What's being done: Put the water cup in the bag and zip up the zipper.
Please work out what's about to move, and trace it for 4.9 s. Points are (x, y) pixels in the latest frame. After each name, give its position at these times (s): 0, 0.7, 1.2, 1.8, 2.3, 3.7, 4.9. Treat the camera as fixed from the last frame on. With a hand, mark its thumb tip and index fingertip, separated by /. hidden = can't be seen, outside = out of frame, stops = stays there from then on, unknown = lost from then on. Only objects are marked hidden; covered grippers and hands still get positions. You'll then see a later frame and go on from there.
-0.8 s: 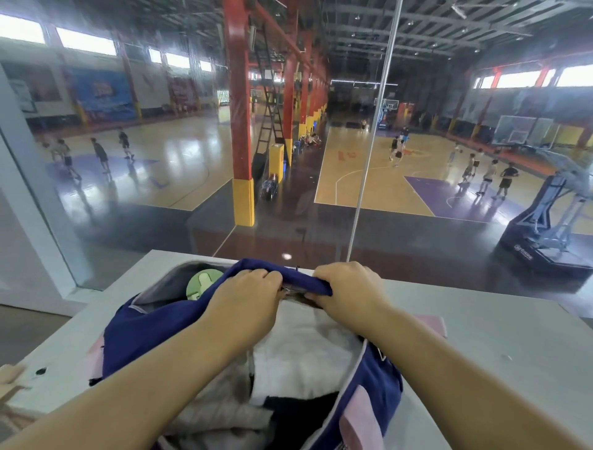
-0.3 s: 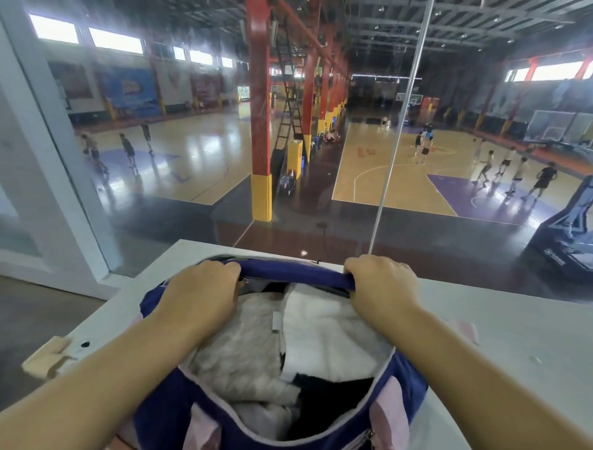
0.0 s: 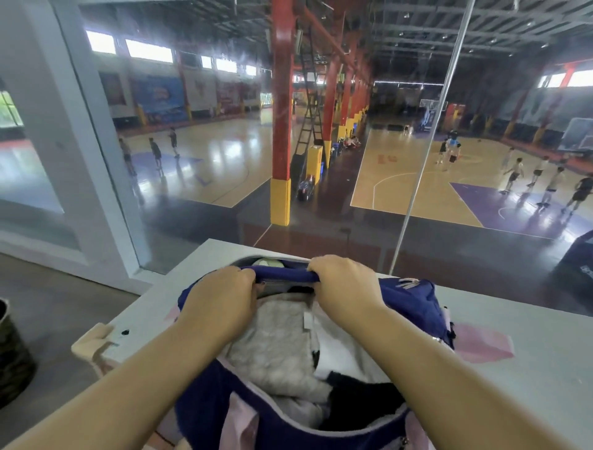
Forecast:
navy duffel bag with pink straps: (310, 357) (311, 362) (301, 351) (316, 348) (322, 349) (321, 358) (305, 339)
left hand: (258, 274)/(249, 281) (269, 299)/(243, 312) (426, 342)/(416, 314) (482, 367)/(475, 346) (475, 349)/(466, 359) (235, 338)/(240, 344) (433, 297)/(418, 294)
right hand: (321, 275)/(310, 273) (370, 304)/(367, 286) (442, 345)/(464, 370) (483, 358)/(477, 367) (484, 356)/(472, 350) (382, 351)/(371, 349) (454, 322)/(452, 297)

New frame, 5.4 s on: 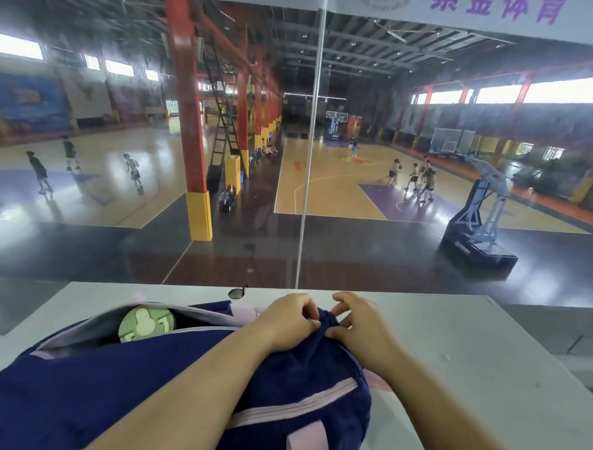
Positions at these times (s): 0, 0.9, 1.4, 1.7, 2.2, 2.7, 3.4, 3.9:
navy duffel bag with pink straps: (190, 380) (212, 393) (219, 392) (238, 385) (250, 373) (241, 384) (246, 371) (245, 371)
left hand: (317, 320)/(317, 319) (212, 312)/(209, 316) (148, 309)/(153, 311) (88, 320)/(105, 317) (203, 318)/(204, 309) (311, 429)/(306, 384) (337, 430)/(309, 420) (318, 411)/(312, 413)
right hand: (329, 328)/(329, 292) (352, 317)/(343, 303) (265, 308)/(265, 312) (295, 295)/(295, 298) (288, 282)/(287, 282) (341, 402)/(331, 364) (348, 390)/(334, 349) (323, 432)/(315, 383)

